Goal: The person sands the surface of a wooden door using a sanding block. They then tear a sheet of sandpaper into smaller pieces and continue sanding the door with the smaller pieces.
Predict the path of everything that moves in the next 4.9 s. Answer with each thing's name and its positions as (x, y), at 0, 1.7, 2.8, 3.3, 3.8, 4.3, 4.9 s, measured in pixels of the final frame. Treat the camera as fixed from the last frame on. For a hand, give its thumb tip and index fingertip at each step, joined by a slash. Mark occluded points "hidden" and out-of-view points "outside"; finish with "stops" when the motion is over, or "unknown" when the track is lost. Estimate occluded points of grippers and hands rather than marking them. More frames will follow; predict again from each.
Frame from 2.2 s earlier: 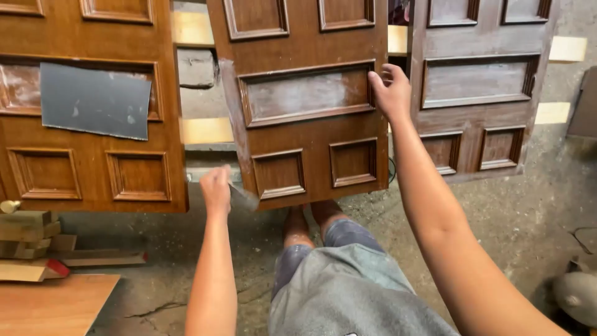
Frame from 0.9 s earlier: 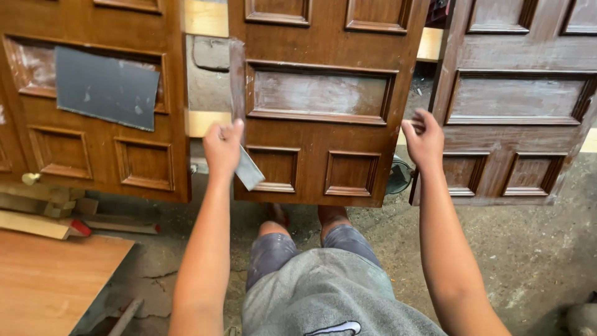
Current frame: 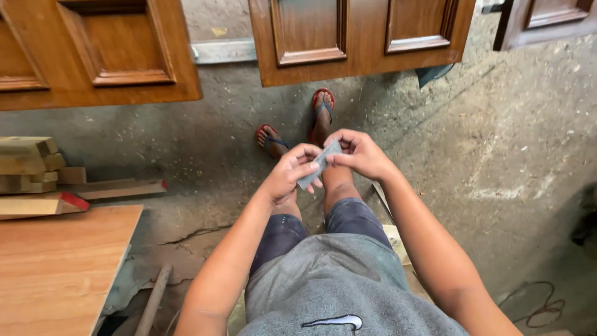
small folded gray sanding pad: (319, 164) hidden hidden (250, 19) (260, 64) (280, 126) (265, 98)
right hand: (328, 161)/(326, 145) (365, 180)/(368, 180) (335, 190)/(339, 190) (299, 182)/(302, 179) (335, 191)/(336, 191) (339, 193)/(339, 191) (333, 196)/(333, 194)

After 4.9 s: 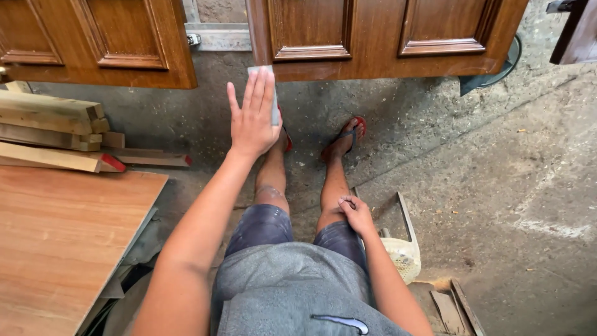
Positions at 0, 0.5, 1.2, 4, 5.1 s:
small folded gray sanding pad: (265, 93) (272, 95) (309, 91) (380, 31) hidden
left hand: (284, 115)/(281, 76) (297, 113)/(290, 75) (324, 107)/(323, 72) (437, 79)/(393, 20) unknown
right hand: (340, 200)/(341, 198) (340, 201)/(341, 199) (342, 203)/(341, 202) (380, 201)/(378, 202) (381, 200)/(379, 200)

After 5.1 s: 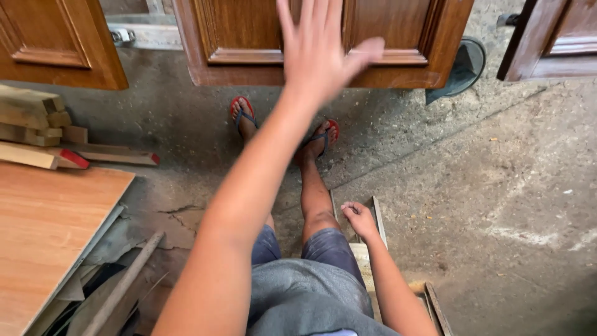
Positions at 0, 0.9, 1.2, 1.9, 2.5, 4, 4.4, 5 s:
small folded gray sanding pad: hidden (312, 130) (296, 156) (328, 69) hidden hidden hidden (322, 47)
right hand: (342, 204)/(341, 204) (340, 187)/(343, 183) (317, 163)/(305, 135) (304, 114)/(303, 65) (240, 74)/outside unknown

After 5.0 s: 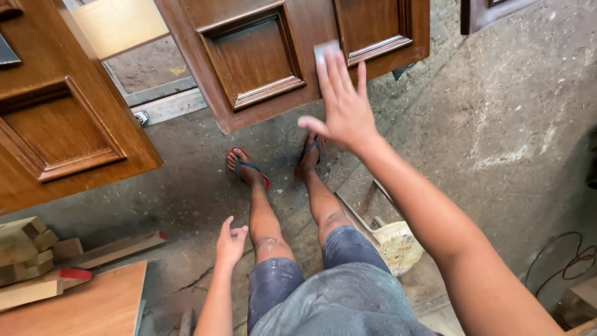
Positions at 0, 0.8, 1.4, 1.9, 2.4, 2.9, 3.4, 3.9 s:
small folded gray sanding pad: (328, 60) (348, 93) (182, 180) outside stops
dark sandpaper sheet with yellow backing: (7, 51) (7, 51) (7, 51) outside outside (235, 199) (333, 280) (271, 285)
left hand: (244, 226)/(231, 216) (285, 260)/(273, 243) (174, 226)/(146, 166) outside outside outside outside outside
right hand: (294, 116)/(318, 50) (357, 103)/(353, 92) (242, 211)/(238, 188) (307, 238)/(315, 226) (293, 238)/(309, 221) (288, 277)/(319, 222) outside outside

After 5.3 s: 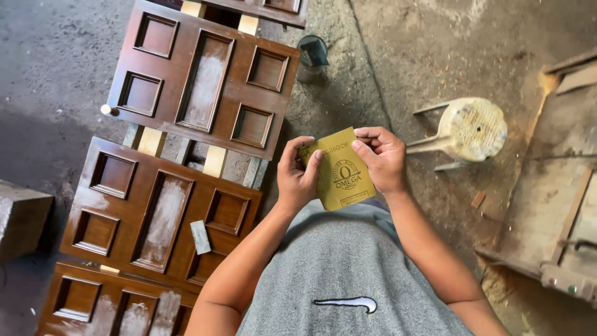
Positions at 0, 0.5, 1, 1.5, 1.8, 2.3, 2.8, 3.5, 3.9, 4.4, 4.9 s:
dark sandpaper sheet with yellow backing: (340, 169) (426, 144) (429, 153) (427, 154) (419, 149) (437, 146) (431, 147) (436, 126) (413, 177) (447, 160) (423, 167)
left hand: (318, 151)/(311, 138) (389, 136)/(383, 143) (385, 135)/(381, 162) (381, 141)/(374, 165) (371, 150)/(361, 173) (385, 154)/(376, 180) (391, 170)/(384, 193) (382, 151)/(371, 162) (387, 167)/(371, 173) (385, 189)/(372, 199) (391, 176)/(380, 151)
right hand: (354, 141)/(358, 132) (434, 111)/(456, 75) (424, 116)/(431, 82) (423, 119)/(431, 88) (424, 118)/(439, 84) (448, 117)/(466, 91) (443, 117)/(457, 94) (445, 123)/(460, 87) (402, 167)/(396, 157) (495, 89)/(490, 111) (412, 163)/(407, 169)

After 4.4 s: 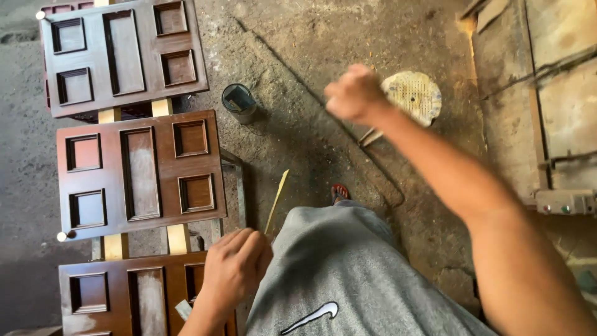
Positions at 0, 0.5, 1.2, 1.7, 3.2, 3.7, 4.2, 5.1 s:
dark sandpaper sheet with yellow backing: (276, 203) (268, 213) (272, 206) (244, 176) (314, 198) (303, 180) (277, 209) (188, 254)
half sheet of dark sandpaper with yellow backing: hidden hidden hidden hidden hidden hidden (249, 274) (85, 332)
left hand: (266, 236)/(258, 249) (275, 217)/(258, 199) (247, 218)/(239, 237) (268, 191)/(260, 171) (284, 181)/(284, 180) (277, 196)/(272, 183) (247, 278)/(226, 257) (201, 290)/(185, 276)
right hand: (330, 105)/(335, 125) (285, 200)/(286, 205) (294, 157)/(289, 150) (273, 194)/(278, 195) (293, 181)/(305, 177) (316, 153)/(306, 157) (269, 200)/(248, 192) (207, 242)/(194, 210)

